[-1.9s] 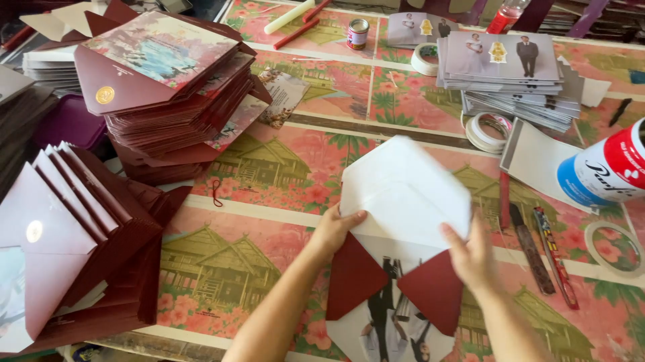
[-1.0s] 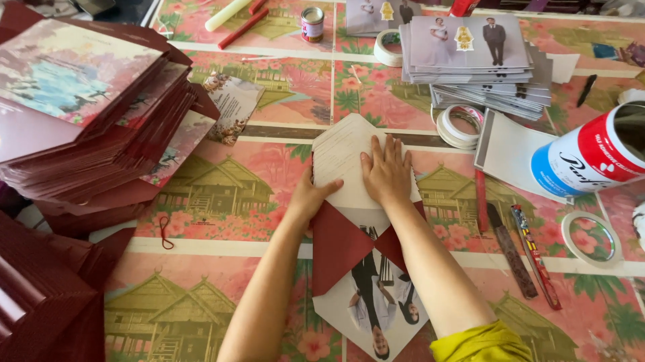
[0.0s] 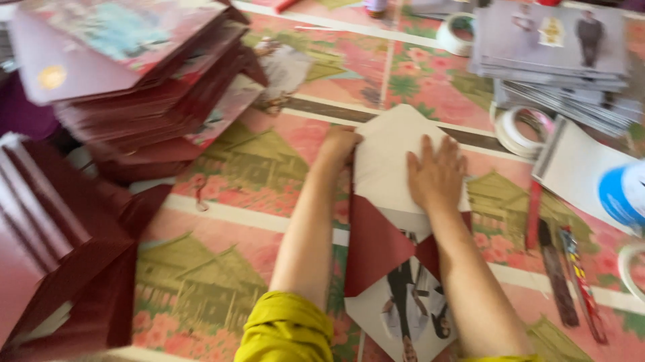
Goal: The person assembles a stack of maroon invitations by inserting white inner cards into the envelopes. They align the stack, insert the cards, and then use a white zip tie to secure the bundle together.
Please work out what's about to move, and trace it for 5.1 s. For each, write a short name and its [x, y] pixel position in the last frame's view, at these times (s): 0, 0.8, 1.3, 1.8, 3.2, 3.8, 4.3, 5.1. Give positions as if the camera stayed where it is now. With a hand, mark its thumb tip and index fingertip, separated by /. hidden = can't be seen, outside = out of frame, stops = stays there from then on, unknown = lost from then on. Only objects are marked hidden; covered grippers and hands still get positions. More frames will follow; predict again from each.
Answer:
stack of maroon envelopes with white flaps: [405, 233] [400, 231] [400, 234] [400, 236] [401, 245] [401, 246] [400, 236] [399, 237]
left hand: [361, 138]/[359, 132] [369, 135]/[359, 134] [370, 136]/[359, 136] [375, 149]/[358, 135] [377, 160]/[356, 123] [380, 156]/[366, 110] [371, 147]/[360, 111] [422, 308]/[432, 275]
right hand: [410, 153]/[428, 138] [408, 155]/[425, 141] [407, 163]/[425, 150] [409, 169]/[423, 156] [412, 181]/[422, 169] [412, 183]/[428, 166] [409, 173]/[420, 161] [406, 180]/[413, 167]

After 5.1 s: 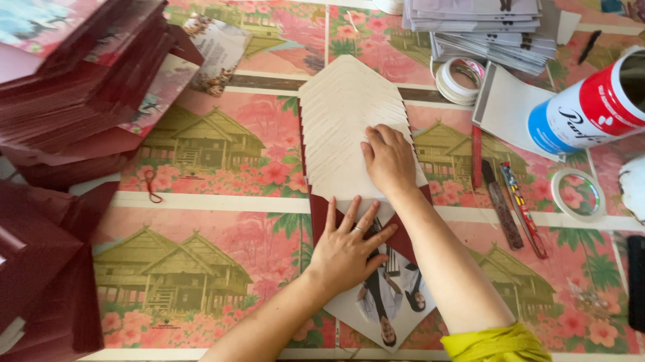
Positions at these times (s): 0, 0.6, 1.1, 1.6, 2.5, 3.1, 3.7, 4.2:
left hand: [391, 258]/[396, 227] [390, 261]/[394, 230] [391, 266]/[397, 234] [392, 272]/[398, 239] [392, 278]/[400, 244] [392, 285]/[401, 249] [394, 286]/[400, 253] [395, 293]/[401, 258]
right hand: [363, 144]/[367, 130] [363, 148]/[368, 134] [368, 158]/[372, 143] [366, 164]/[369, 148] [371, 157]/[379, 140] [373, 155]/[381, 137] [375, 182]/[382, 168] [375, 190]/[381, 172]

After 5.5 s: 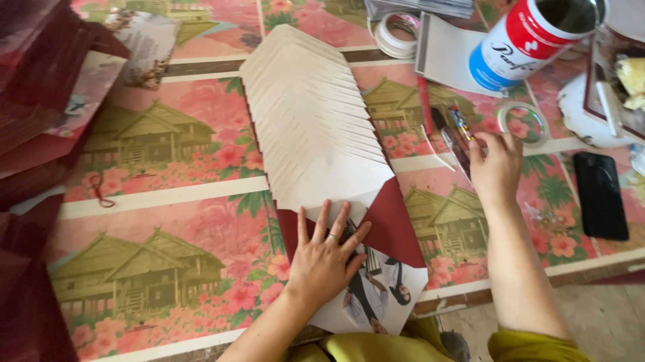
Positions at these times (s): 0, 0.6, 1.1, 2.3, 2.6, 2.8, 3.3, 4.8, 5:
flat dark metal blade: [453, 146] [423, 148] [326, 192] [316, 114] [325, 102] [332, 95] hidden hidden hidden
bunch of thin white strips: hidden hidden hidden [272, 105] outside [281, 100] [256, 56] [369, 52] [363, 104]
left hand: [367, 256]/[371, 222] [368, 259]/[372, 223] [368, 258]/[369, 228] [355, 202]/[349, 167] [354, 201]/[349, 166] [355, 202]/[349, 166] [355, 202]/[348, 165] [348, 197]/[326, 160] [349, 198]/[326, 162]
right hand: [475, 143]/[477, 135] [414, 147]/[424, 119] [323, 199]/[308, 172] [287, 107]/[265, 94] outside [293, 100]/[274, 84] [261, 45]/[261, 46] [372, 72]/[361, 39] [354, 122]/[348, 103]

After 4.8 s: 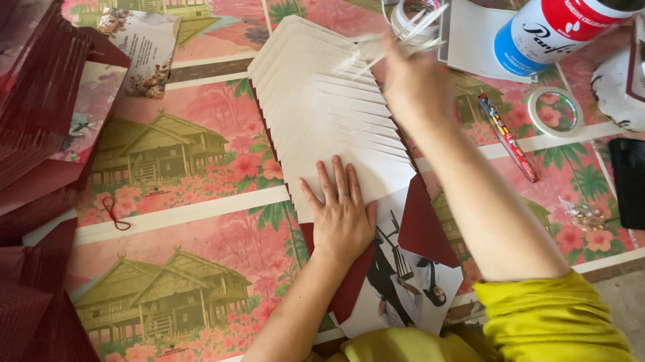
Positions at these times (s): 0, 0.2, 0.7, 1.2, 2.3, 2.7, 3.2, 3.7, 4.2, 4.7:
bunch of thin white strips: [393, 42] [387, 100] [344, 59] outside [393, 147] [394, 153] [375, 149] [467, 113] [591, 154] [584, 158]
left hand: [375, 201]/[350, 164] [377, 203]/[351, 165] [378, 203]/[351, 163] [376, 201]/[350, 163] [378, 203]/[352, 168] [379, 204]/[353, 168] [379, 206]/[353, 169] [376, 206]/[351, 168] [373, 202]/[347, 165] [368, 200]/[369, 165]
right hand: [396, 64]/[384, 29] [378, 120]/[370, 99] [350, 72]/[341, 48] [397, 2]/outside [396, 165]/[391, 138] [397, 172]/[391, 144] [387, 167]/[365, 135] [480, 133]/[480, 96] [571, 175]/[619, 128] [381, 66]/[382, 53]

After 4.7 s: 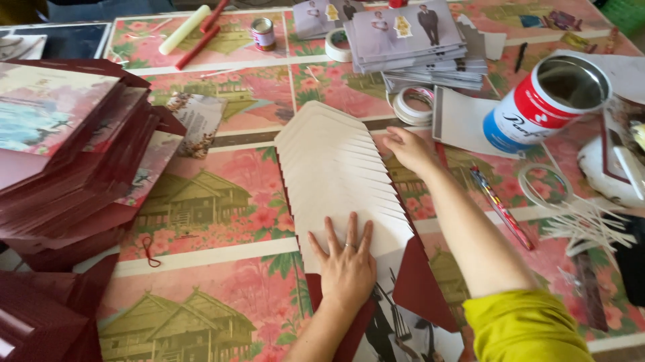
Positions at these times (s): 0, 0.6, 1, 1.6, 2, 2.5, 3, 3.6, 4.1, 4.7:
stack of maroon envelopes with white flaps: [355, 236] [357, 228] [379, 263] [363, 280] [360, 281] [360, 282] [363, 279] [369, 276] [366, 278] [360, 276]
left hand: [368, 254]/[370, 222] [371, 254]/[371, 223] [354, 295]/[383, 285] [339, 243]/[339, 216] outside/[306, 300] [318, 357]/[298, 302] [320, 352]/[305, 301] [299, 275]/[297, 244] [328, 303]/[339, 295] [296, 304]/[312, 299]
right hand: [385, 140]/[387, 129] [362, 133]/[368, 118] [470, 228]/[491, 209] [344, 359]/[341, 339] [356, 354]/[342, 336] [384, 270]/[381, 253] [377, 311]/[363, 305] [354, 334]/[331, 313] [389, 283]/[380, 273] [347, 278]/[332, 274]

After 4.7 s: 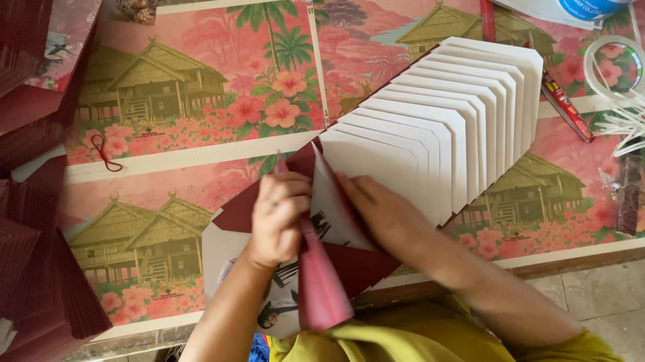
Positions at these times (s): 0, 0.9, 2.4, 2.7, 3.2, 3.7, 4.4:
left hand: [293, 216]/[312, 210] [354, 211]/[345, 195] [343, 210]/[351, 192] [370, 205]/[366, 175] [328, 211]/[336, 188] [379, 192]/[371, 168] [369, 181]/[378, 154]
right hand: [354, 186]/[335, 181] [408, 158]/[405, 142] [353, 204]/[341, 186] [420, 145]/[417, 124] [365, 181]/[350, 161] [450, 121]/[434, 115] [535, 119]/[545, 102]

